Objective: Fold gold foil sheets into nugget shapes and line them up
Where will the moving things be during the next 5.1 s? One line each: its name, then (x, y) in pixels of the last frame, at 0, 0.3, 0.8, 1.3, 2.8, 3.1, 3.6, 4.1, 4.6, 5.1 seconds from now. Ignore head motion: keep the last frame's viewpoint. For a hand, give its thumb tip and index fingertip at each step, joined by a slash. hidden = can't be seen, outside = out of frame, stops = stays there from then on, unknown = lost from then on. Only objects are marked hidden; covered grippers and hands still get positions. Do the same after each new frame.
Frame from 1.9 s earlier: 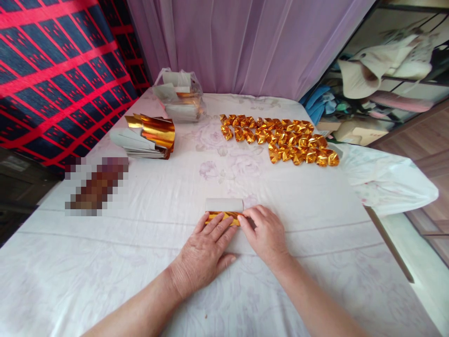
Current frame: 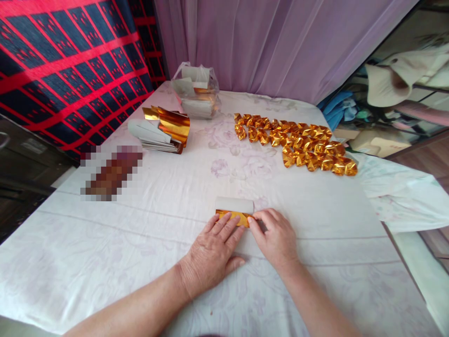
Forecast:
left hand: (246, 263)/(244, 228) (246, 262)/(244, 228) (245, 261)/(243, 226) (246, 260)/(242, 225) (244, 258)/(242, 226) (243, 256)/(241, 226) (243, 256)/(244, 228) (235, 253)/(239, 226) (229, 251)/(233, 226) (226, 248)/(228, 227)

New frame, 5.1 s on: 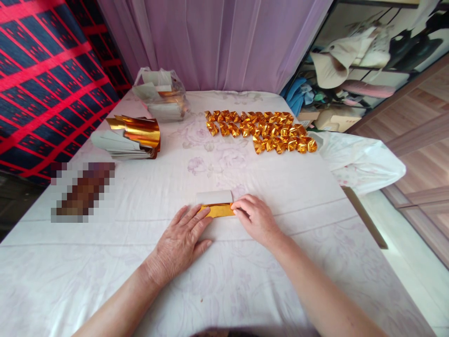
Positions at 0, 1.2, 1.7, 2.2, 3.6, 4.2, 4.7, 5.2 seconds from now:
left hand: (211, 240)/(211, 220) (210, 238)/(212, 219) (210, 237)/(214, 217) (211, 238)/(213, 217) (194, 233)/(200, 221) (194, 232)/(198, 221) (193, 230)/(197, 222) (198, 232)/(204, 218)
right hand: (238, 208)/(232, 211) (236, 213)/(233, 214) (224, 212)/(218, 214) (219, 214)/(217, 215) (223, 215)/(217, 215) (211, 215)/(216, 216) (224, 215)/(219, 216) (217, 214)/(216, 215)

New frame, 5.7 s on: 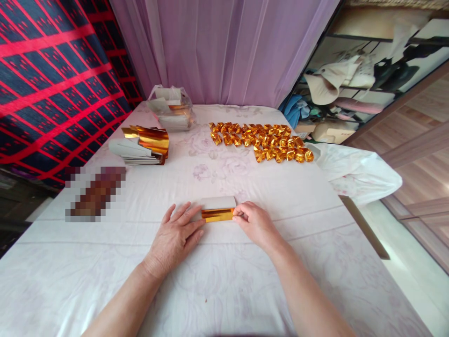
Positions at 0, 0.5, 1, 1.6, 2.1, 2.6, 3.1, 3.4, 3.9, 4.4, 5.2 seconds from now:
gold foil sheet with gray backing: (217, 209) (220, 199) (222, 192) (223, 196) (222, 196) (223, 195) (225, 195) stops
left hand: (200, 230)/(205, 224) (203, 222)/(207, 210) (209, 214)/(212, 203) (208, 216)/(213, 208) (210, 212)/(215, 202) (212, 207)/(215, 203) (210, 207)/(212, 205) (211, 205)/(212, 207) (211, 206)/(214, 206) (213, 217)/(221, 207) (214, 216)/(220, 206)
right hand: (236, 218)/(233, 218) (237, 206)/(230, 203) (226, 204)/(221, 199) (225, 206)/(219, 202) (221, 209)/(217, 204) (221, 206)/(217, 206) (224, 206)/(221, 209) (222, 207)/(221, 210) (226, 205)/(226, 210) stops

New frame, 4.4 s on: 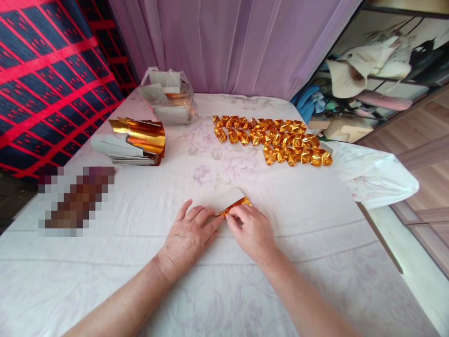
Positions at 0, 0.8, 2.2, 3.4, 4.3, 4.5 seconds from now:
right hand: (231, 215)/(231, 221) (230, 214)/(229, 217) (232, 215)/(231, 218) (223, 214)/(229, 215) stops

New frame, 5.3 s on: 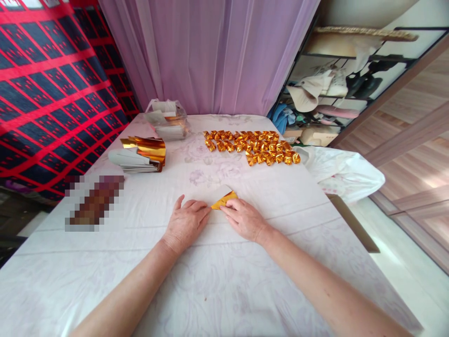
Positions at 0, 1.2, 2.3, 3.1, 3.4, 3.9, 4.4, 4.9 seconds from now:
left hand: (206, 214)/(212, 211) (217, 215)/(218, 207) (218, 217)/(220, 212) (221, 225)/(225, 215) stops
right hand: (227, 215)/(217, 209) (242, 214)/(228, 208) (230, 215)/(227, 217) (232, 211)/(231, 214) (233, 211)/(233, 214) stops

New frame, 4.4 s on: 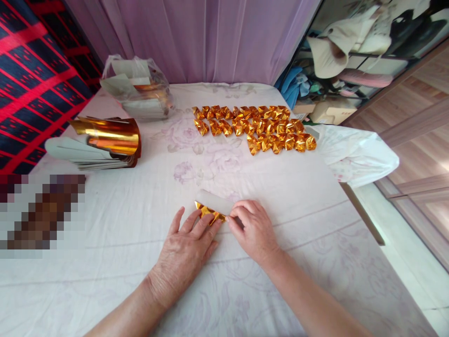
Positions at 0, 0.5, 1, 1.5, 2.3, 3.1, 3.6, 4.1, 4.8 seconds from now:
left hand: (214, 237)/(222, 221) (215, 237)/(221, 221) (216, 237)/(221, 222) (215, 237)/(222, 220) (215, 236)/(222, 220) (211, 238)/(219, 225) (210, 239)/(216, 228) (213, 239)/(217, 227) (192, 217)/(200, 208)

